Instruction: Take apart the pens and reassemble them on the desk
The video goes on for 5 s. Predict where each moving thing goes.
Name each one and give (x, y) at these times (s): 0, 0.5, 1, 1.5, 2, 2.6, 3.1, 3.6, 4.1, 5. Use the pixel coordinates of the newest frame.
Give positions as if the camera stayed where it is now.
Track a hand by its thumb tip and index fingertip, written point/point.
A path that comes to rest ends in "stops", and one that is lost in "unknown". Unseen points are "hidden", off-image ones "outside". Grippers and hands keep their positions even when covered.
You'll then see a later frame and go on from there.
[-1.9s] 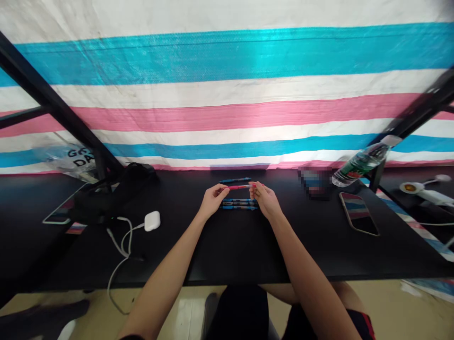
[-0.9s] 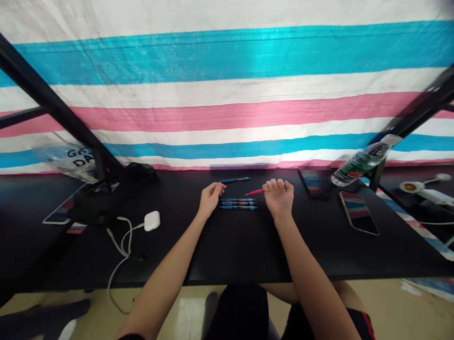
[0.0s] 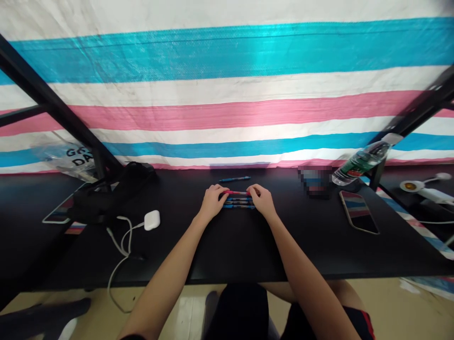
left hand: (228, 193)/(231, 191) (226, 190)/(227, 187) (225, 187)/(221, 180) (223, 186)/(222, 179) (219, 181)/(220, 180) (221, 181)/(223, 183) (224, 183)/(225, 181) (224, 181)/(225, 185) (225, 182)/(225, 190) (225, 183)/(226, 185)
right hand: (250, 188)/(247, 192) (253, 188)/(248, 185) (248, 186)/(250, 176) (248, 185)/(248, 176) (254, 180)/(251, 173) (251, 181)/(250, 177) (250, 181)/(249, 181) stops

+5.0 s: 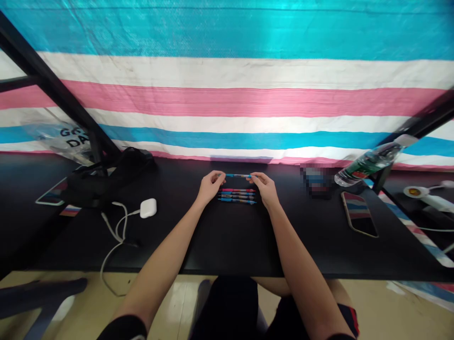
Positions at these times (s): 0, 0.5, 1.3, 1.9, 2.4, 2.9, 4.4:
blue pen: (238, 176) (236, 177) (237, 176) (224, 174) (225, 174) hidden (218, 169)
right hand: (252, 176)/(250, 176) (252, 176)/(250, 176) (252, 176)/(251, 175) (265, 175)/(264, 175) (264, 176)/(264, 175) (263, 176)/(263, 175) (258, 174)/(257, 172)

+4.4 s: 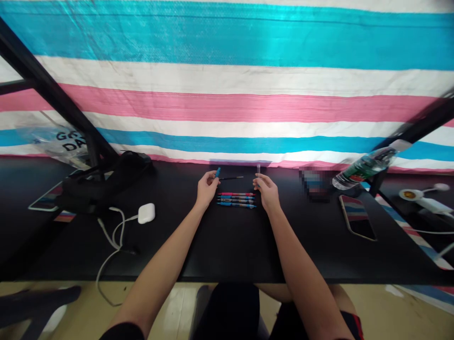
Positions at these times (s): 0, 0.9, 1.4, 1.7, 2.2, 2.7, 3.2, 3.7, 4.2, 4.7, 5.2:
blue pen: (218, 173) (217, 177) (217, 177) (217, 175) (217, 173) (217, 173) (224, 175) (227, 176) (228, 179) (224, 176) (219, 176)
clear barrel of blue pen: (258, 171) (263, 176) (266, 178) (267, 177) (267, 178) (267, 176) hidden hidden hidden (266, 181) (257, 175)
dark ink refill: (231, 178) (232, 177) (232, 178) (234, 176) (237, 177) (241, 176) (245, 175) (244, 176) (243, 179) (235, 174) (230, 174)
left hand: (219, 178)/(218, 173) (216, 180)/(218, 177) (217, 181)/(219, 178) (217, 179)/(219, 176) (219, 175)/(221, 173) (219, 176)/(220, 174) (221, 175)/(222, 178) (224, 176)/(224, 180) (224, 177)/(226, 178) (219, 175)/(221, 177) (214, 174)/(216, 176)
right hand: (258, 178)/(256, 176) (249, 182)/(245, 173) (246, 183)/(243, 175) (249, 182)/(245, 174) (251, 180)/(250, 177) (255, 177)/(256, 177) (258, 177)/(259, 177) (257, 177)/(258, 178) (257, 176)/(257, 179) (261, 180)/(261, 178) (262, 181)/(261, 182)

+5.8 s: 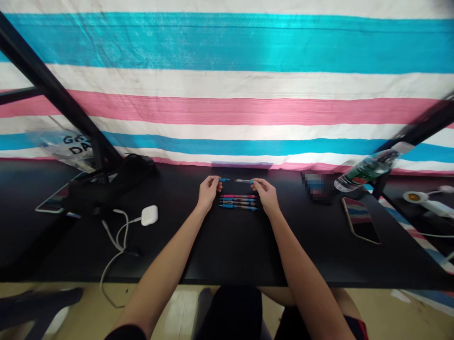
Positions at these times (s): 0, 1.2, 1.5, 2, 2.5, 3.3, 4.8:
blue pen: (233, 179) (239, 184) (239, 183) (238, 182) (239, 182) (243, 180) (241, 184)
left hand: (219, 176)/(221, 180) (229, 184)/(228, 183) (228, 181)/(228, 182) (227, 179)/(228, 185) (229, 182)/(228, 182) (232, 185)/(231, 182) (232, 187)/(234, 185)

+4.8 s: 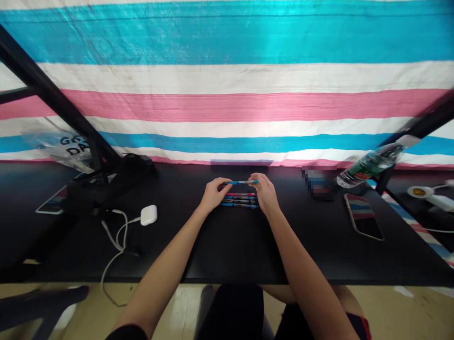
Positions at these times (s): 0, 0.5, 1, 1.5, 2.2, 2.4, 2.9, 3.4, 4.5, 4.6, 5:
red pen: (240, 195) (240, 195) (240, 195) (240, 195) (240, 195) (240, 195) (238, 194) (238, 185) stops
left hand: (232, 185)/(234, 183) (222, 186)/(223, 183) (220, 185)/(222, 183) (219, 184)/(222, 180) (220, 186)/(222, 189) (221, 185)/(223, 187) (221, 185)/(224, 186) (220, 186)/(224, 182) (224, 178)/(223, 186) (227, 181)/(226, 181) (228, 182)/(227, 184)
right hand: (258, 176)/(253, 177) (254, 188)/(249, 186) (254, 187)/(249, 184) (251, 186)/(247, 179) (257, 188)/(252, 189) (257, 188)/(252, 189) (258, 186)/(253, 188) (253, 183)/(253, 181) stops

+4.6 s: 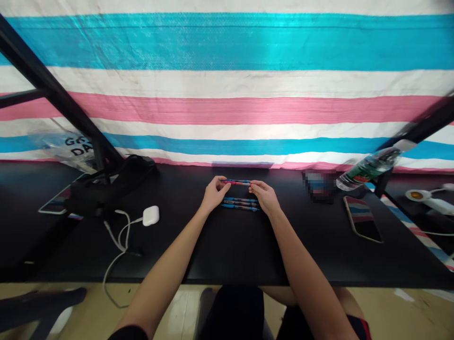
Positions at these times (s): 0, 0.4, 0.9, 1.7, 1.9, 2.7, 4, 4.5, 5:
red pen: (238, 184) (238, 184) (239, 186) (228, 182) (229, 184) (223, 178) (224, 180) (223, 181) (221, 184)
left hand: (229, 183)/(228, 183) (230, 183)/(229, 185) (230, 182)/(229, 189) (225, 180)/(224, 183) (225, 181)/(225, 182) (222, 178)/(219, 180) (225, 185)/(228, 179) (222, 185)/(226, 180) (220, 186)/(224, 184)
right hand: (250, 185)/(251, 183) (251, 184)/(251, 183) (252, 184)/(251, 183) (265, 180)/(266, 177) (262, 181)/(263, 177) (264, 178)/(262, 181) (263, 183)/(261, 180) (265, 188)/(264, 184) (258, 187)/(256, 185)

